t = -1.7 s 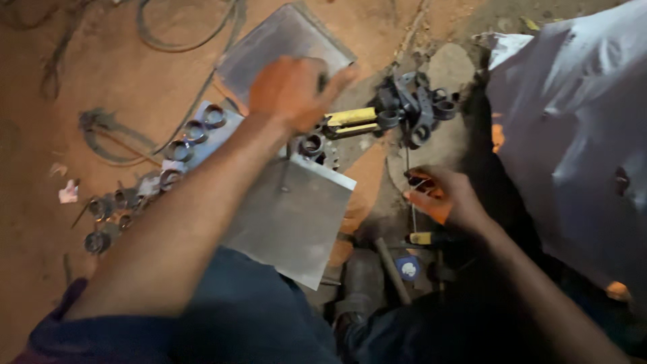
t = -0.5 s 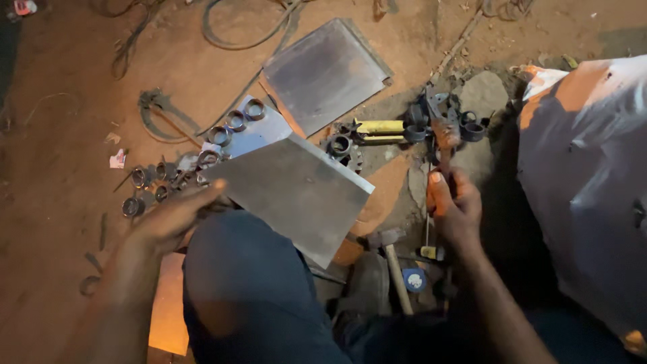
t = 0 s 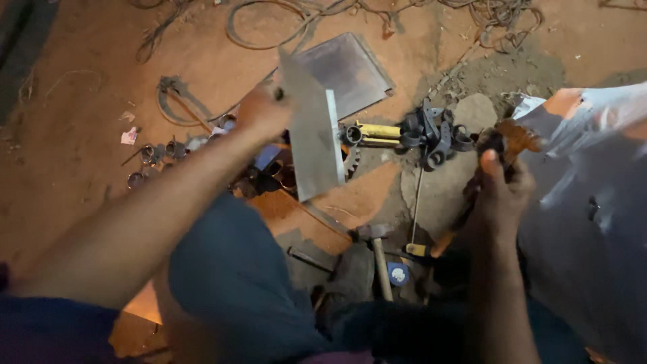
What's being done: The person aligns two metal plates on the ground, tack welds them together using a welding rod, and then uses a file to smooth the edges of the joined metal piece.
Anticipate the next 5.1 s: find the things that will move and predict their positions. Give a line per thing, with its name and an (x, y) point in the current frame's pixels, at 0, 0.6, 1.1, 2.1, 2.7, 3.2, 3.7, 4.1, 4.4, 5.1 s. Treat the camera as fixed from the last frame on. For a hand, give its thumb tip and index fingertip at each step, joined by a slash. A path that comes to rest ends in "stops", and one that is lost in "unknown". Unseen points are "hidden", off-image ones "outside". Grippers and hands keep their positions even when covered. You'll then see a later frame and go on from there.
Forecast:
metal plate with welded strip and ring: (311, 126) (285, 148) (265, 129) (262, 114) (268, 118) (269, 116) (272, 115) (274, 112) (272, 112) (278, 111)
long metal file: (514, 142) (438, 142) (376, 152) (358, 154) (354, 185) (345, 175) (349, 173) (357, 179) (352, 155) (346, 174)
left hand: (298, 105)/(283, 87) (262, 132)/(252, 113) (247, 114)/(240, 102) (248, 115)/(250, 100) (245, 110)/(249, 98) (243, 105)/(251, 88) (246, 100)/(246, 92) (246, 97)/(250, 84) (247, 100)/(255, 85) (250, 100)/(259, 85)
right hand: (487, 155)/(487, 155) (426, 155)/(437, 160) (392, 160)/(403, 150) (377, 192)/(381, 175) (372, 204)/(369, 192) (367, 198)/(366, 191) (371, 200)/(368, 192) (369, 193)/(371, 194) (375, 193)/(374, 187) (354, 208)/(356, 190)

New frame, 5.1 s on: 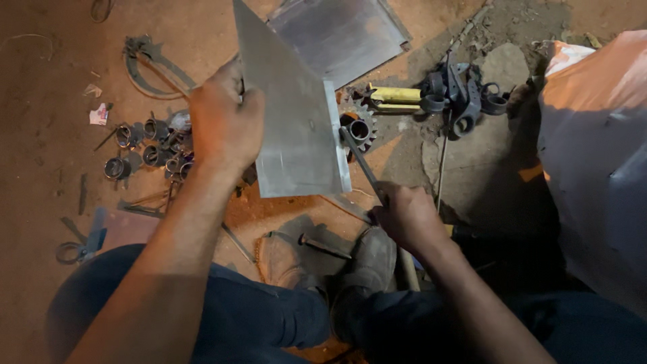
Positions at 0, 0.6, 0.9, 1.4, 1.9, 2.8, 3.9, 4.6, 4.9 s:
metal plate with welded strip and ring: (295, 116) (295, 116) (295, 112) (299, 111) (295, 111) (300, 114) (291, 126) (306, 107) (286, 91)
left hand: (251, 89)/(261, 68) (253, 87)/(265, 65) (255, 86)/(263, 67) (257, 83)/(256, 68) (255, 80)/(260, 62) (251, 80)/(256, 59) (258, 99)/(261, 93) (288, 129)/(287, 104) (228, 125)/(234, 82)
right hand: (375, 210)/(377, 188) (383, 204)/(378, 196) (381, 203)/(377, 186) (377, 209)/(382, 200) (383, 194)/(376, 191) (380, 199)/(378, 183) (371, 193)/(371, 193) (378, 166)/(364, 175) (398, 169)/(376, 157)

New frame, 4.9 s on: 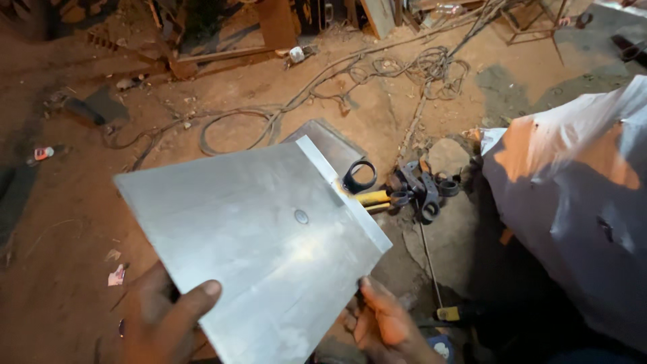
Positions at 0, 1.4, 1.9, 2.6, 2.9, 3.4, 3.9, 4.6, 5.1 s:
metal plate with welded strip and ring: (258, 243) (221, 265) (224, 266) (269, 263) (275, 266) outside outside outside outside
left hand: (213, 284)/(216, 250) (213, 307)/(210, 264) (217, 305)/(216, 266) (235, 254)/(237, 252) (215, 242)/(219, 243) outside outside outside outside
right hand: (370, 277)/(351, 271) (342, 316)/(326, 320) (340, 314)/(328, 316) (344, 290)/(345, 299) (352, 270)/(345, 284) (380, 240)/(368, 246) (384, 237)/(377, 243) (368, 243)/(363, 250) (369, 236)/(363, 243)

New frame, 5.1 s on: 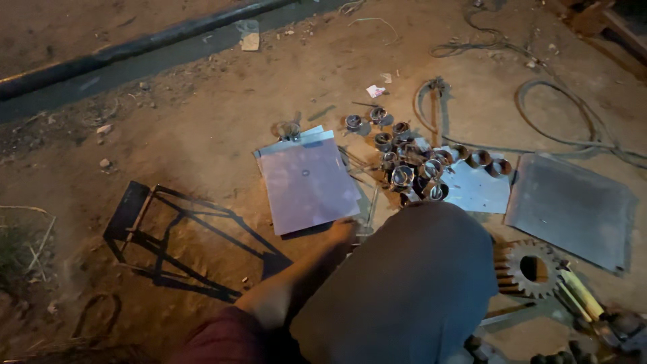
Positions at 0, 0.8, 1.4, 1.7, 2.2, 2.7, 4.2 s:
left hand: (360, 219)/(361, 221) (470, 180)/(477, 170) (491, 281)/(497, 277) (493, 285)/(520, 286) (489, 276)/(497, 272) (485, 272)/(500, 262) (487, 271)/(498, 264)
right hand: (579, 352)/(565, 346) outside outside outside outside outside outside

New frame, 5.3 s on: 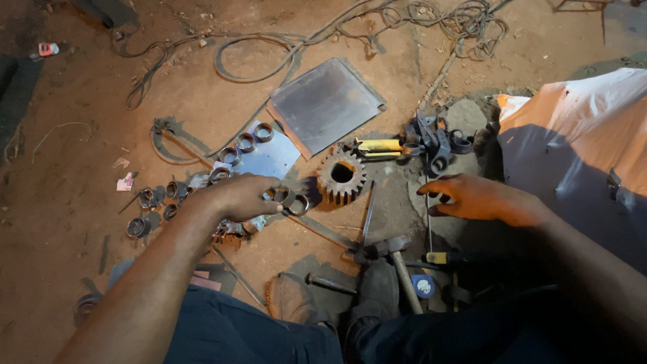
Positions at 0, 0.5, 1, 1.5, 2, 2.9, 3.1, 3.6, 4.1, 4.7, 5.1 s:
left hand: (278, 210)/(280, 192) (280, 212)/(283, 191) (280, 212)/(282, 190) (278, 212)/(284, 191) (296, 158)/(294, 145) (322, 162)/(304, 158) (321, 159)/(303, 155) (328, 164)/(323, 162) (306, 161)/(292, 158) (326, 172)/(317, 146) (320, 144)/(327, 133)
right hand: (434, 212)/(417, 191) (434, 211)/(418, 192) (431, 212)/(416, 192) (432, 212)/(419, 190) (459, 216)/(445, 173) (465, 250)/(443, 218) (465, 253)/(449, 222) (464, 261)/(447, 227) (474, 257)/(460, 223) (464, 251)/(451, 226) (456, 243)/(443, 216)

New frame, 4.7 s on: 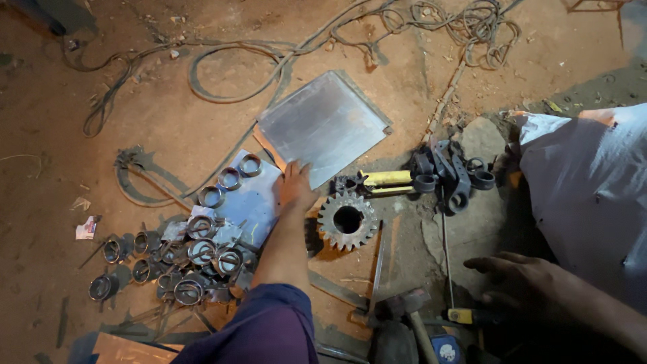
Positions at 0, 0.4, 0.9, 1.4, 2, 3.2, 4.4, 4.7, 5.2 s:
plain square metal plate: (322, 127) (322, 127) (322, 127) (324, 124) (322, 114) (323, 247) (336, 231) (338, 232) (337, 242)
left hand: (322, 191)/(311, 163) (315, 161)/(323, 149) (309, 183)/(309, 162) (306, 180)/(311, 166) (308, 151)/(311, 142) (362, 220)/(358, 216) (389, 267)/(383, 255) (375, 263)/(374, 254) (298, 238)/(262, 225)
right hand: (491, 296)/(471, 263) (487, 293)/(466, 257) (486, 294)/(473, 256) (501, 297)/(486, 263) (501, 297)/(471, 266) (450, 306)/(434, 269) (436, 292)/(420, 264) (437, 281)/(416, 259) (443, 284)/(417, 263)

